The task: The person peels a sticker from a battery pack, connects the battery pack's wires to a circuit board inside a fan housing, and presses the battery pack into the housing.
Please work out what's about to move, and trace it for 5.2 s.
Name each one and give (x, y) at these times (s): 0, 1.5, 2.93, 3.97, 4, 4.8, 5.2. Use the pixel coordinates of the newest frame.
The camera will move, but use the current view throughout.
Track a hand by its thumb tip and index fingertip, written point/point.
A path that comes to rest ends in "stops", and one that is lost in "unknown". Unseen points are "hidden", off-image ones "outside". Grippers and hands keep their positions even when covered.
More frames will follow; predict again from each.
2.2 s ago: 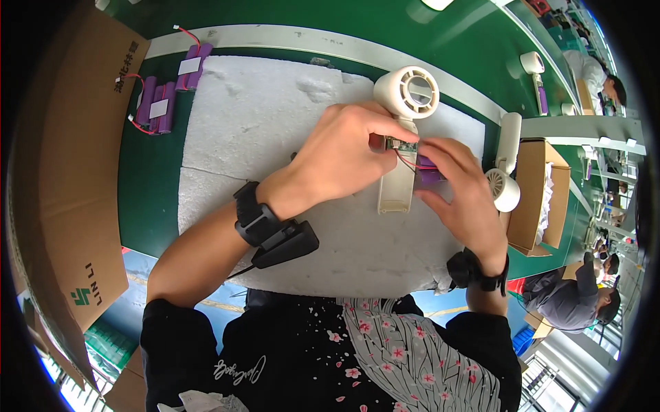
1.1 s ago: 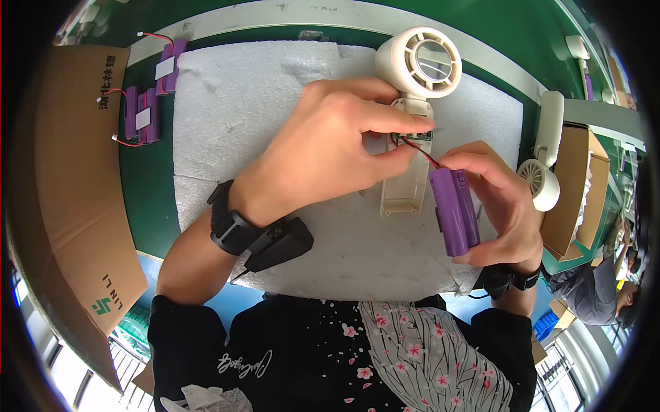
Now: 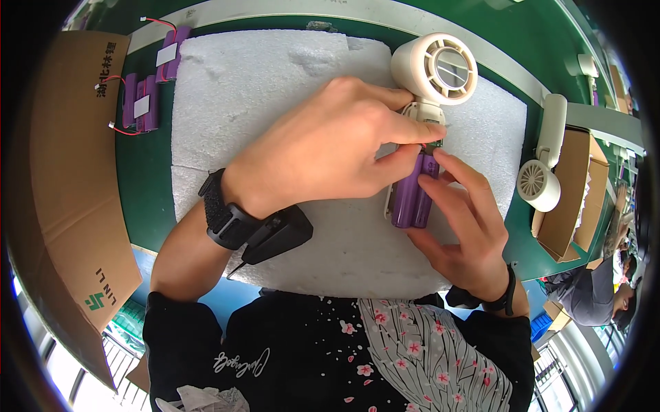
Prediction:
purple battery pack: (415, 192) (422, 195) outside outside outside hidden hidden
cream handheld fan housing: (546, 157) (546, 157) (563, 143) (440, 101) (440, 101) (436, 141) (429, 141)
purple battery pack: (170, 55) (170, 55) hidden (451, 215) (464, 211) (454, 191) (455, 195)
white sticker backing: (166, 55) (166, 55) hidden (439, 204) (439, 204) hidden hidden
left hand: (400, 144)/(444, 131) (406, 175)/(446, 132) (169, 7)/outside (447, 209)/(472, 180) (437, 179)/(454, 146) (408, 182)/(414, 162) (407, 181)/(413, 159)
right hand: (413, 226)/(425, 185) (409, 214)/(430, 154) (561, 134)/(571, 108) (413, 252)/(446, 199) (422, 243)/(454, 196) (423, 182)/(448, 178) (422, 188)/(440, 179)

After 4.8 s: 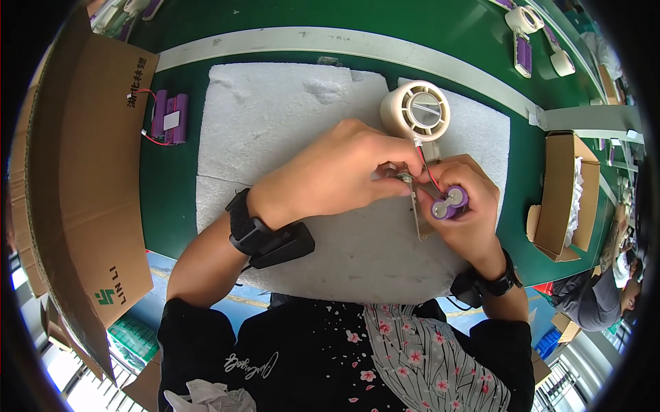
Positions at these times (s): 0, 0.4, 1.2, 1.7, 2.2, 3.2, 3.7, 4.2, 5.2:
cream handheld fan housing: (425, 152) (420, 152) (415, 160) (416, 160) (413, 154) (414, 166) (413, 160) stops
purple battery pack: (450, 203) (449, 206) (449, 202) (448, 201) (452, 210) (459, 213) (448, 216) (450, 216) (460, 200)
left hand: (406, 193)/(410, 174) (405, 192)/(409, 172) (383, 178)/(405, 169) (381, 173)/(404, 165) (401, 191)/(414, 176) (408, 197)/(425, 164) (401, 193)/(410, 168) (400, 194)/(404, 169) (398, 175)/(413, 147)
right hand: (420, 194)/(441, 187) (419, 199)/(433, 189) (414, 197)/(427, 181) (415, 200)/(427, 182) (421, 208)/(428, 176) (423, 206)/(426, 172) (422, 204)/(420, 182) (425, 201)/(425, 180) (425, 190)/(433, 171)

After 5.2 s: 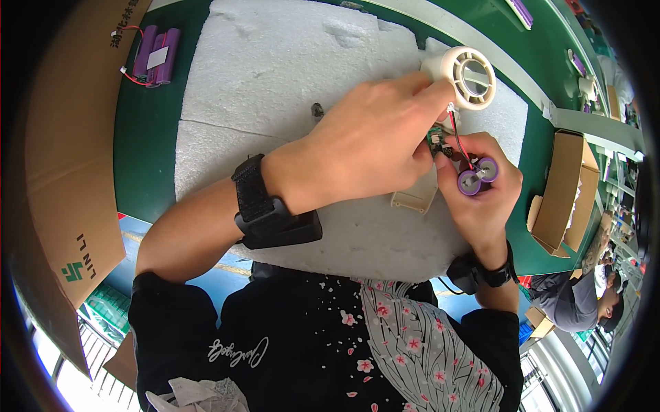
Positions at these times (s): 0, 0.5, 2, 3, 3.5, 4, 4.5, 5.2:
purple battery pack: (477, 176) (483, 173) (483, 170) (481, 169) (505, 159) (491, 180) (487, 184) (473, 181)
left hand: (415, 139)/(439, 111) (414, 137)/(443, 109) (416, 140)/(433, 122) (428, 139)/(443, 129) (417, 147)/(446, 143) (412, 147)/(447, 142) (420, 140)/(449, 125) (441, 139)/(441, 127)
right hand: (440, 160)/(453, 141) (444, 151)/(459, 135) (445, 145)/(465, 131) (440, 147)/(462, 134) (468, 143)/(483, 130) (486, 140)/(478, 147) (454, 156)/(456, 147) (447, 153)/(451, 142)

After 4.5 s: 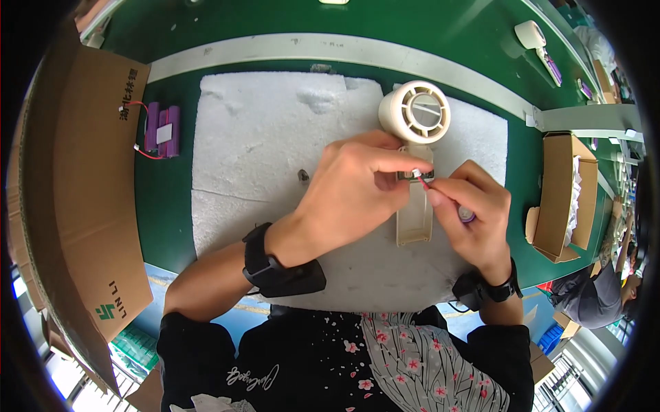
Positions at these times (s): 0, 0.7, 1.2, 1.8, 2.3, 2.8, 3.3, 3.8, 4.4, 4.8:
purple battery pack: (466, 213) (454, 212) (460, 203) (442, 229) (440, 226) (439, 225) (448, 216) (446, 205) (447, 203) (450, 198)
left hand: (398, 183)/(424, 164) (415, 180)/(417, 167) (410, 176)/(426, 166) (397, 190)/(423, 167) (396, 185)/(426, 165) (398, 185)/(430, 165) (399, 184)/(431, 164) (395, 196)/(433, 181) stops
right hand: (431, 192)/(431, 184) (426, 190)/(427, 180) (424, 186)/(420, 175) (429, 202)/(427, 196) (424, 200)/(423, 195) (418, 200)/(421, 198) (419, 197)/(424, 191) (422, 196)/(433, 163) (421, 197)/(430, 168) (423, 194)/(430, 162)

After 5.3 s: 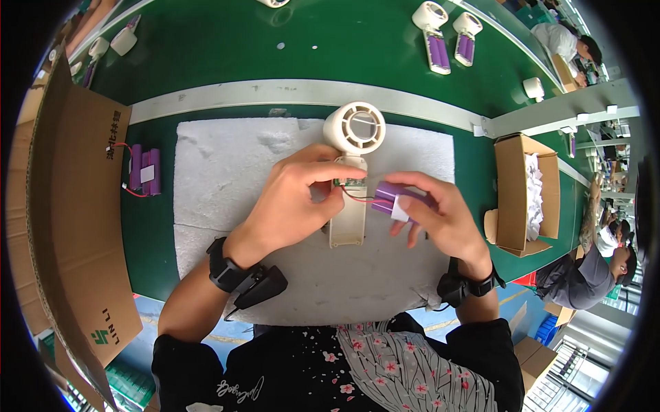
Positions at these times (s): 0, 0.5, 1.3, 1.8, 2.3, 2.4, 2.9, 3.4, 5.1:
cream handheld fan housing: (352, 170) (354, 171) (365, 165) (372, 164) (376, 160) (376, 161) (379, 162) (394, 164) (361, 170)
purple battery pack: (400, 204) (388, 196) (388, 194) (389, 193) (396, 192) (398, 194) (398, 194) (398, 194) (399, 240)
white sticker backing: (400, 208) (395, 196) (399, 192) (401, 192) (413, 189) (459, 171) hidden hidden hidden
cream handheld fan housing: hidden hidden hidden hidden hidden hidden (325, 1) outside (488, 186)
left hand: (336, 191)/(363, 173) (334, 191)/(360, 178) (338, 187)/(366, 174) (342, 189)/(367, 173) (345, 188)/(365, 173) (343, 188)/(363, 173) (341, 187)/(366, 172) (353, 193)/(377, 177) (347, 199)/(364, 174)
right hand: (396, 220)/(385, 188) (400, 212)/(402, 201) (405, 207)/(403, 196) (409, 204)/(409, 197) (432, 190)/(428, 180) (475, 178)/(474, 168) (494, 103)/(493, 85) (391, 10)/outside (417, 283)/(372, 198)

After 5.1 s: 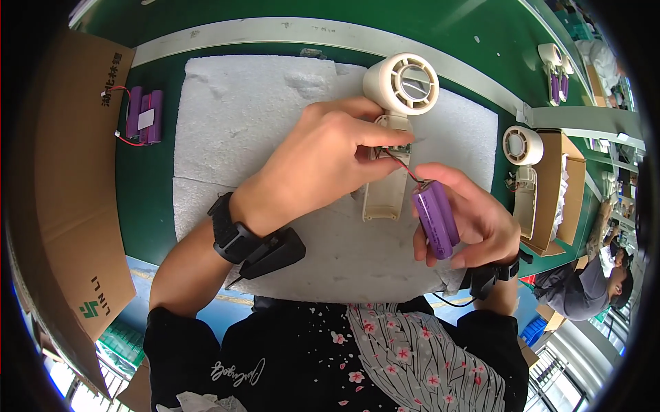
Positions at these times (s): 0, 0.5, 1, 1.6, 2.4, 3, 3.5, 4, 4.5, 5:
cream handheld fan housing: (393, 132) (399, 134) (408, 133) (417, 135) (429, 139) (427, 125) (466, 10) stops
purple battery pack: (436, 218) (434, 212) (404, 201) (409, 198) (416, 195) (418, 174) (464, 27) stops
cream handheld fan housing: (525, 177) (525, 177) (525, 177) (525, 177) (525, 177) (525, 177) (525, 177) (531, 171) (419, 139) (423, 149)
purple battery pack: (151, 117) (151, 117) (151, 117) (151, 117) (151, 117) (151, 117) (150, 114) (150, 110) (417, 180) (472, 174)
left hand: (383, 162)/(408, 137) (385, 161)/(408, 140) (380, 159)/(414, 139) (373, 160)/(411, 142) (387, 183)/(415, 145) (388, 177)/(412, 137) (185, 67)/(153, 28) (125, 132)/(130, 121) (398, 187)/(403, 161) (406, 166)/(419, 147)
right hand: (452, 271)/(413, 165) (435, 256)/(424, 166) (396, 230)/(400, 168) (402, 231)/(403, 187) (393, 222)/(412, 153) (392, 215)/(399, 162) (526, 149)/(550, 121) (525, 170)/(550, 137) (434, 143)/(453, 97) (456, 165)/(460, 140)

